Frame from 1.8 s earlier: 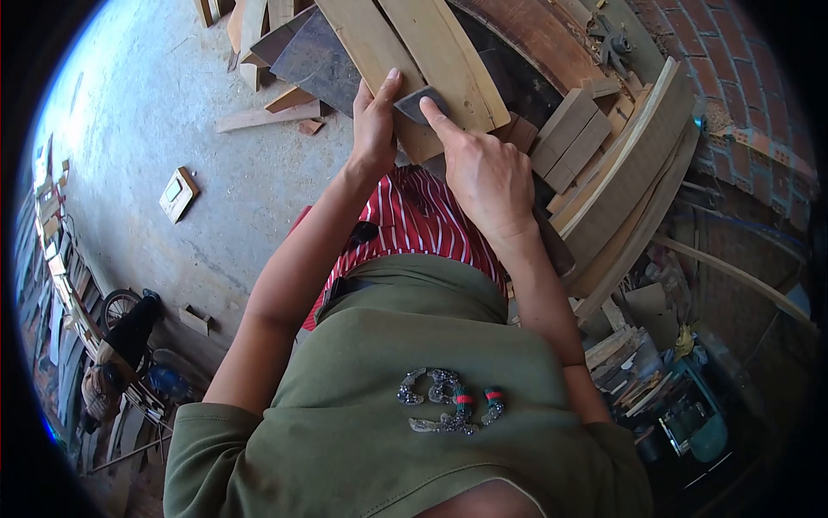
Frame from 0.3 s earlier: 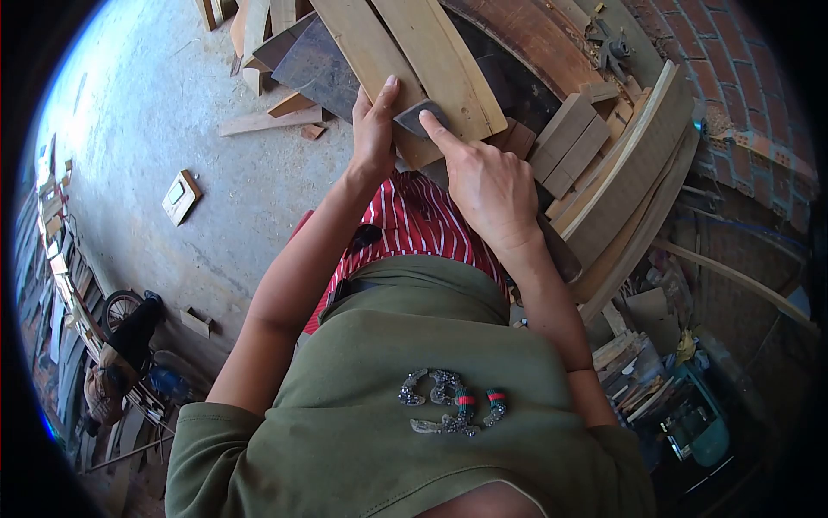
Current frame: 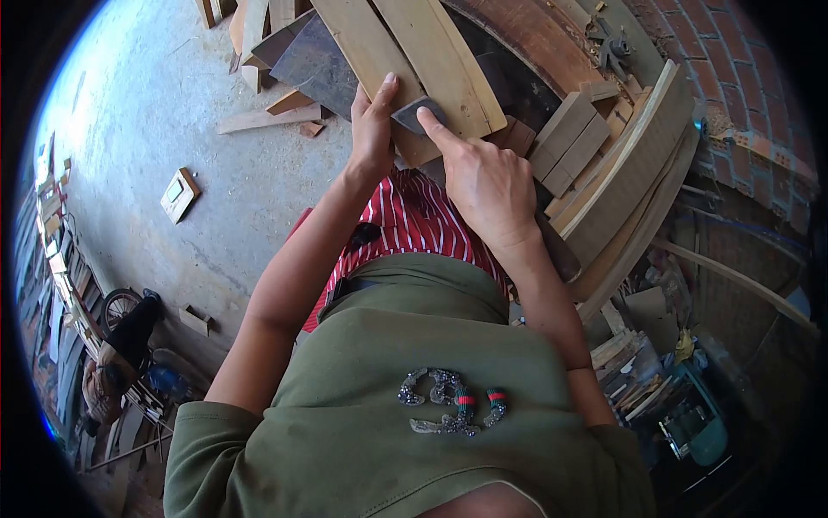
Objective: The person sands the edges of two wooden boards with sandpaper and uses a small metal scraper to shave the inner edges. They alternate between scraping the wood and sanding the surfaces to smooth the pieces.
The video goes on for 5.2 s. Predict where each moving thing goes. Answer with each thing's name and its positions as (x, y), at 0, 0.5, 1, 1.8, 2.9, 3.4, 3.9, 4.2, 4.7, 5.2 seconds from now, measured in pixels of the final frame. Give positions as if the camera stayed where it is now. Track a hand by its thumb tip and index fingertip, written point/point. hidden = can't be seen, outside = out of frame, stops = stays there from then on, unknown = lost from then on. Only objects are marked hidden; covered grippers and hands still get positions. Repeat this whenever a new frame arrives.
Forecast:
dark flat sanding stick: (419, 117) (418, 118) (418, 119) (420, 117) (419, 120) (415, 113) (419, 112) (418, 111) (420, 119) (413, 97)
right hand: (455, 157)/(432, 117) (453, 152)/(430, 115) (449, 151)/(431, 114) (455, 148)/(432, 111) (450, 151)/(428, 112) (448, 149)/(427, 111) (456, 158)/(431, 116) (453, 153)/(431, 114) (454, 157)/(431, 119) (448, 136)/(429, 96)

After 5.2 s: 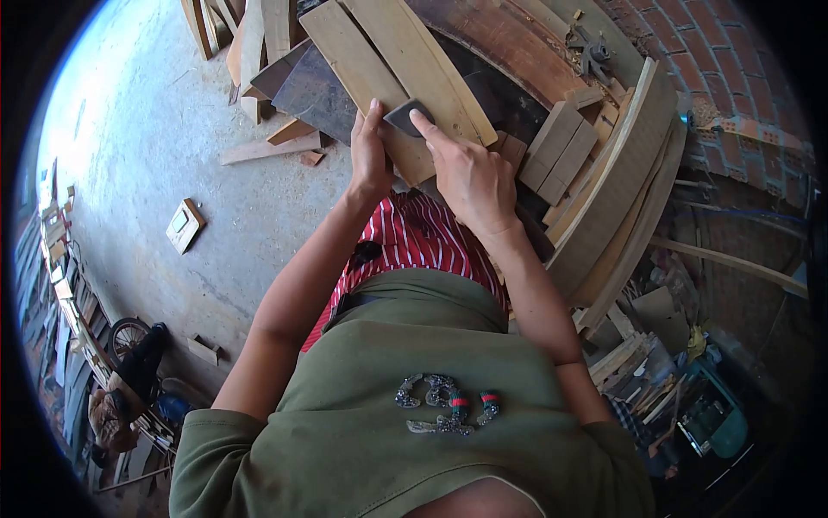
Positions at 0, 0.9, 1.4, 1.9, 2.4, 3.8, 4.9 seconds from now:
dark flat sanding stick: (408, 119) (493, 119) (437, 141) (417, 136) (416, 137) stops
left hand: (378, 101)/(385, 97) (420, 115)/(383, 101) (398, 104)/(387, 101) (391, 94)/(387, 92) (386, 94)/(381, 90) stops
right hand: (443, 154)/(422, 117) (505, 149)/(506, 114) (461, 170)/(450, 133) (446, 159)/(432, 126) (445, 157)/(431, 128) stops

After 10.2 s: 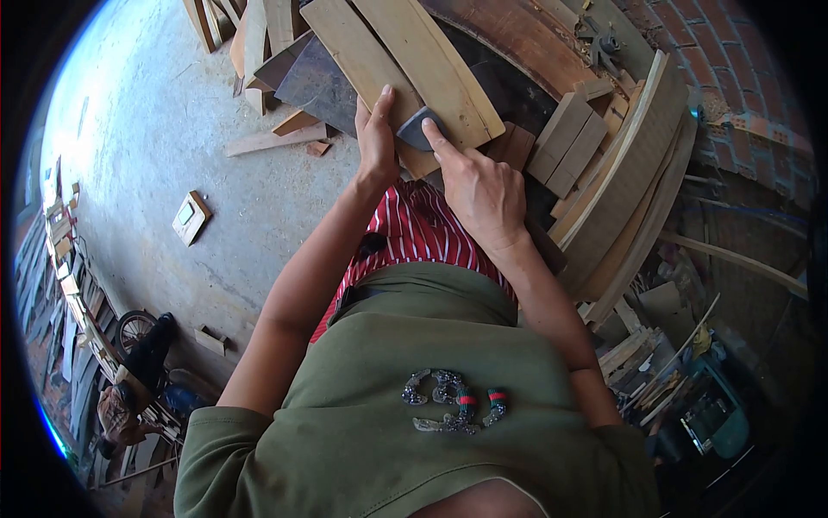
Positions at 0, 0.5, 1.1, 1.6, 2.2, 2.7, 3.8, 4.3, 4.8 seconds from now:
dark flat sanding stick: (420, 129) (412, 116) (412, 117) (419, 119) (423, 133) (414, 116) (419, 128) (405, 105) (410, 113)
right hand: (444, 159)/(434, 128) (438, 150)/(427, 118) (438, 146)/(428, 114) (442, 143)/(432, 112) (448, 161)/(435, 127) (438, 147)/(424, 110) (442, 153)/(432, 122) (430, 132)/(420, 101) (432, 136)/(422, 104)

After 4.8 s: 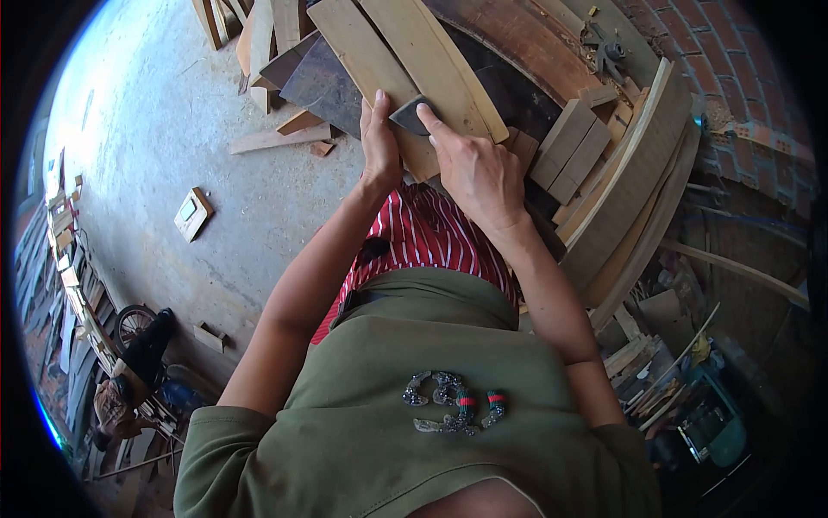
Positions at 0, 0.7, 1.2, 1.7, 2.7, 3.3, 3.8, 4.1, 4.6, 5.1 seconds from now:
dark flat sanding stick: (414, 117) (410, 105) (389, 75) (396, 81) (370, 45) (367, 43) (350, 16) (349, 15) (437, 103) (475, 107)
right hand: (436, 140)/(427, 108) (430, 129)/(421, 99) (412, 95)/(402, 66) (416, 98)/(407, 72) (390, 59)/(382, 33) (384, 61)/(379, 38) (368, 31)/(362, 10) (367, 29)/(363, 12) (455, 127)/(444, 93) (487, 131)/(485, 96)

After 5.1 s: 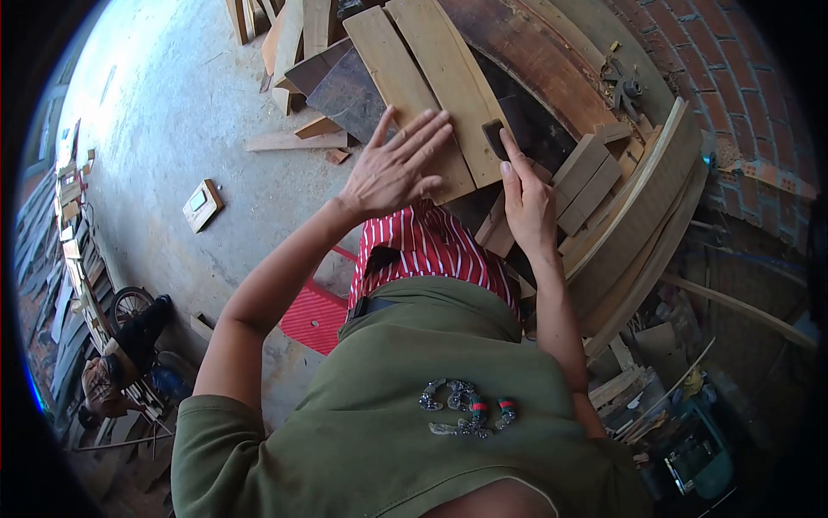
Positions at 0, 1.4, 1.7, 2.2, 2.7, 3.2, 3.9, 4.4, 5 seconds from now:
dark flat sanding stick: (498, 139) (446, 155) (440, 153) (443, 162) (446, 158) (445, 160) (446, 151) (447, 157) (462, 168)
left hand: (444, 181)/(451, 123) (428, 139)/(431, 132) (428, 139)/(433, 132) (425, 136)/(434, 131) (418, 134)/(433, 132) (418, 133)/(432, 129) stops
right hand: (507, 162)/(508, 129) (473, 191)/(460, 149) (464, 185)/(455, 149) (467, 198)/(454, 156) (467, 189)/(461, 157) (467, 194)/(460, 158) (465, 180)/(462, 148) (468, 185)/(461, 152) (475, 193)/(473, 161)

